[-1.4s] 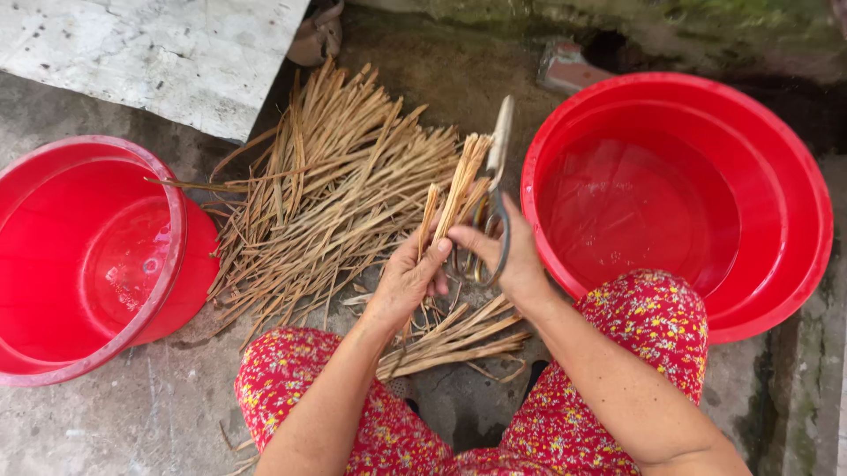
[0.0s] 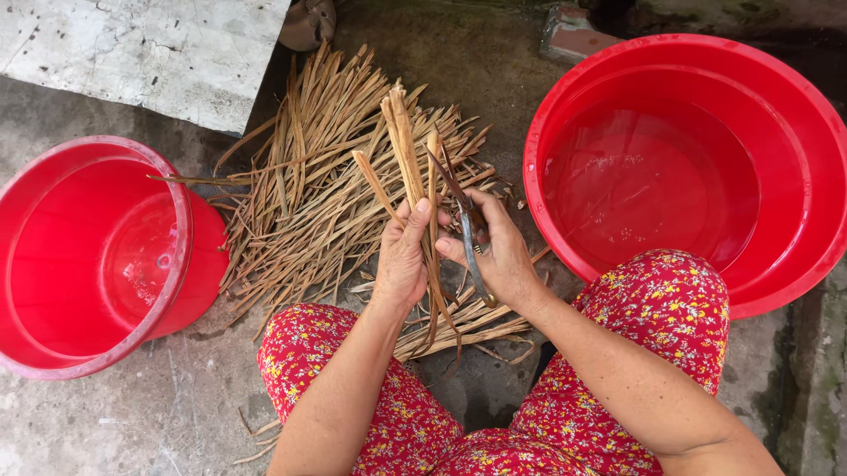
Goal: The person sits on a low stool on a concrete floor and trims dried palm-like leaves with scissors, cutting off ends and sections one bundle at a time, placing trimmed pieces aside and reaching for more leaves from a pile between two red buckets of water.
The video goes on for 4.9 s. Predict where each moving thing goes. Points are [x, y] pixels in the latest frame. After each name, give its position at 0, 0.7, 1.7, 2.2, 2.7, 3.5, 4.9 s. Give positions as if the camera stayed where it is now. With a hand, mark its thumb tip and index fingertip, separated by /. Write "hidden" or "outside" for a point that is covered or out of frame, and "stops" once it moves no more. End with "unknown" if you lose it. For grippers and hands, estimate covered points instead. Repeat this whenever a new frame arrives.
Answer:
large metal scissors: [464, 218] [470, 211] [551, 147] [542, 151] [525, 162] [461, 226] [505, 198]
small bundle of dried leaves: [421, 212] [433, 217] [466, 256] [449, 244] [438, 242] [423, 239] [438, 258]
left hand: [422, 203]/[437, 200] [437, 208]/[455, 210] [463, 228]/[494, 237] [442, 218]/[454, 231] [465, 230]/[460, 213] [433, 211]/[434, 209] [464, 231]/[464, 226]
right hand: [439, 243]/[464, 192] [449, 230]/[456, 206] [511, 185]/[517, 145] [499, 194]/[506, 154] [484, 202]/[495, 165] [439, 248]/[453, 221] [467, 222]/[484, 194]

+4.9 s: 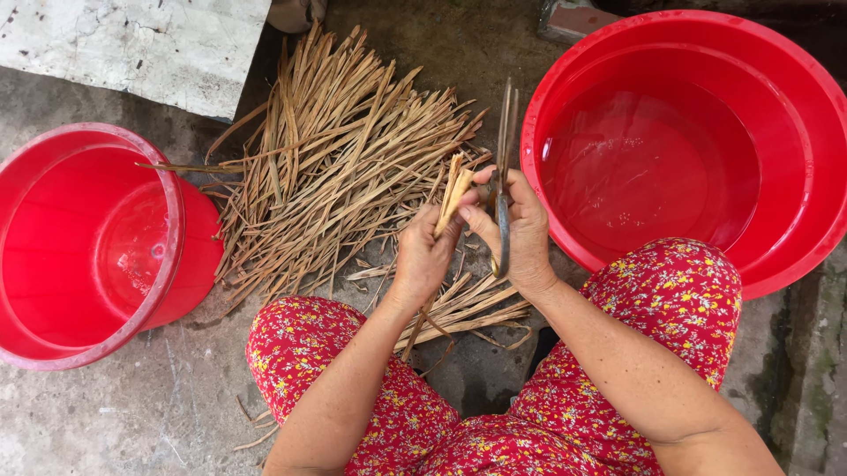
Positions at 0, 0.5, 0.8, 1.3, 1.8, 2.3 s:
large metal scissors: [503, 182] [512, 172] [518, 160] [509, 164] [547, 151] [483, 183]
small bundle of dried leaves: [434, 245] [455, 243] [436, 247] [450, 249] [442, 253] [423, 237]
left hand: [460, 217]/[461, 212] [468, 234]/[458, 222] [463, 217]/[479, 223] [479, 228]/[472, 226] [457, 219]/[481, 223] [429, 198]/[442, 199]
right hand: [464, 208]/[481, 179] [473, 195]/[491, 169] [483, 188]/[493, 165] [477, 191]/[489, 156] [503, 187]/[509, 150] [459, 210]/[476, 168]

